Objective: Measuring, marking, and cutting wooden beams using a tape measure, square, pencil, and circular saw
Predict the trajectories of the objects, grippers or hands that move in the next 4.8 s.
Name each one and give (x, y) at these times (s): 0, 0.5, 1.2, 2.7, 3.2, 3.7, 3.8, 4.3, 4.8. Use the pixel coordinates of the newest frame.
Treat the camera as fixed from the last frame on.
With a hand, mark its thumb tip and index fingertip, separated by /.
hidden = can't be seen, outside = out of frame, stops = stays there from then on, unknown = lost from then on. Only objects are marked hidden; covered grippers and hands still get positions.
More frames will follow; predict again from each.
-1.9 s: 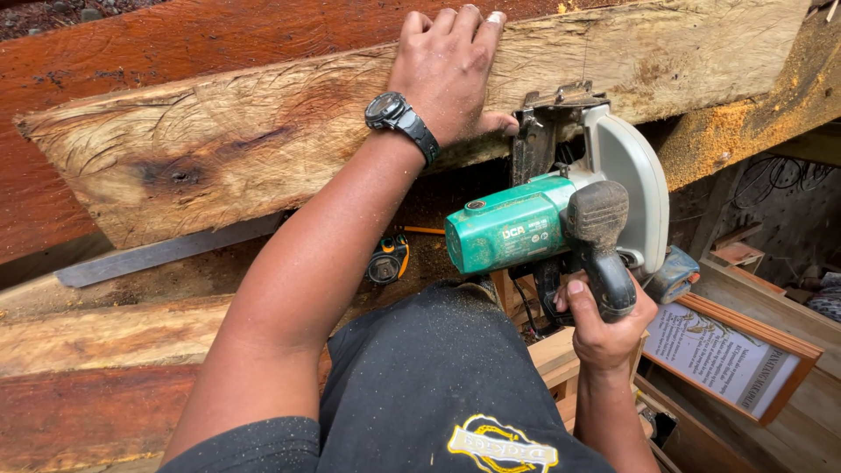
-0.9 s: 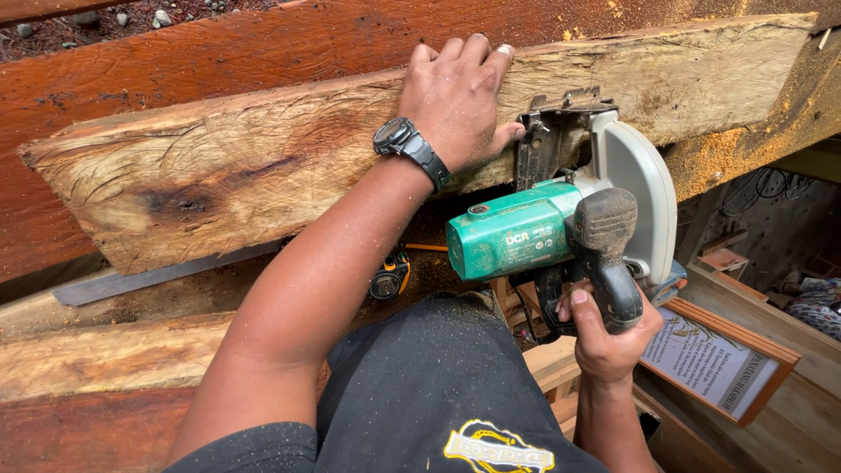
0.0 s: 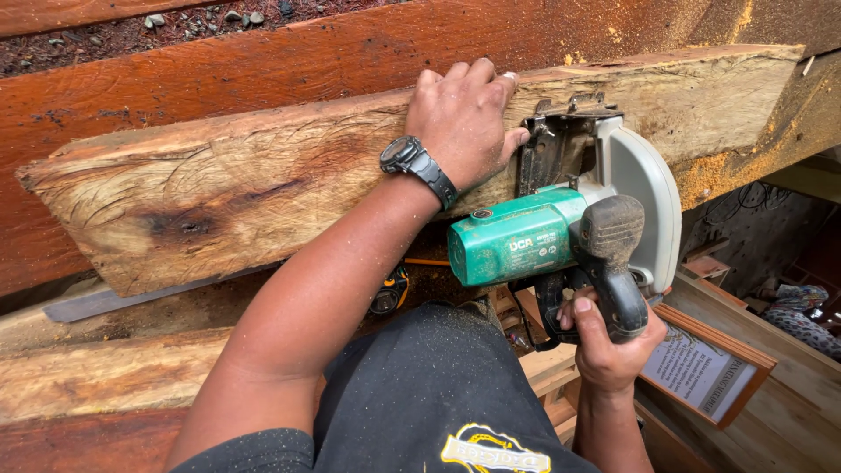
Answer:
green and grey circular saw: (587, 227) (589, 219) (593, 197) (599, 163) (593, 163) (583, 165) (581, 162) (574, 164) (567, 135)
rough pale wooden beam: (401, 160) (397, 161) (391, 160) (400, 152) (398, 157) (408, 162) (411, 155) (413, 163) (423, 112)
left hand: (525, 139)/(510, 89) (527, 123)/(510, 89) (530, 96)/(500, 94) (405, 236)/(386, 51) (315, 270)/(316, 136) (321, 263)/(319, 132) (317, 260)/(315, 132) (317, 267)/(317, 137) (274, 218)/(311, 75)
right hand: (582, 297)/(578, 313) (582, 289)/(577, 307) (587, 273)/(583, 286) (594, 238)/(588, 255) (592, 237)/(587, 248) (596, 232)/(583, 231) (593, 233)/(586, 225) (591, 234)/(586, 225) (593, 209)/(586, 201)

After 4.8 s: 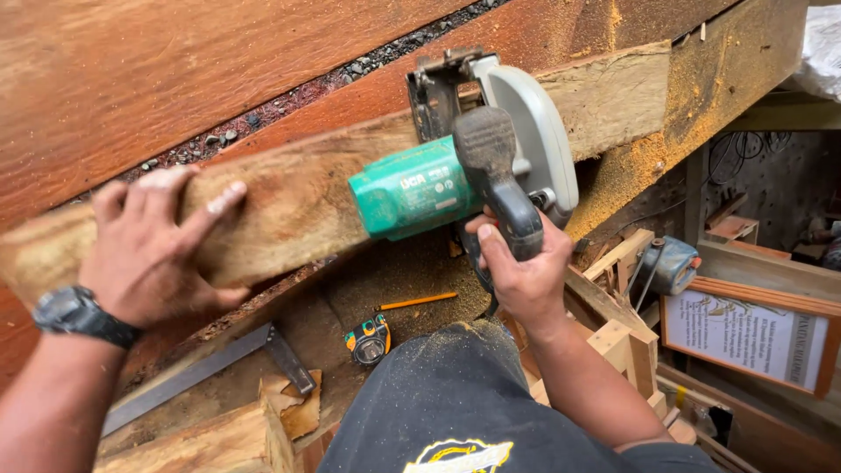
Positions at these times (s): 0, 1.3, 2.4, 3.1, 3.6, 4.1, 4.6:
green and grey circular saw: (476, 164) (433, 169) (532, 195) (535, 193) (536, 180) (530, 156) (528, 83)
rough pale wooden beam: (342, 184) (418, 161) (411, 199) (368, 199) (371, 202) (382, 201) (398, 212)
left hand: (240, 305)/(237, 186) (308, 258)/(306, 113) (373, 273)/(381, 156) stops
right hand: (484, 226)/(479, 221) (645, 116)/(656, 154) (519, 264)/(530, 240) (549, 256)/(555, 242) (547, 243)/(558, 226) (538, 209)/(532, 191) (547, 95)/(536, 100)

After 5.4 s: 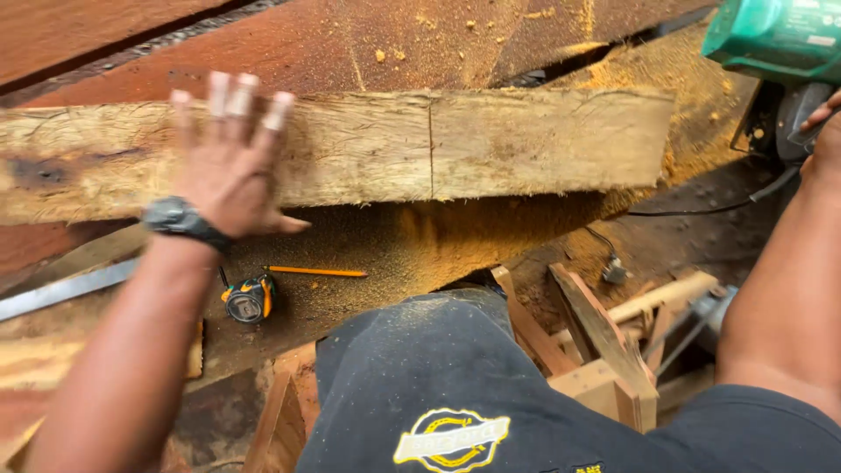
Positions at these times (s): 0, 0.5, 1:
rough pale wooden beam: (322, 151) (215, 165) (166, 193)
left hand: (299, 231)/(287, 91) (347, 220)/(354, 92) (447, 202)/(398, 158)

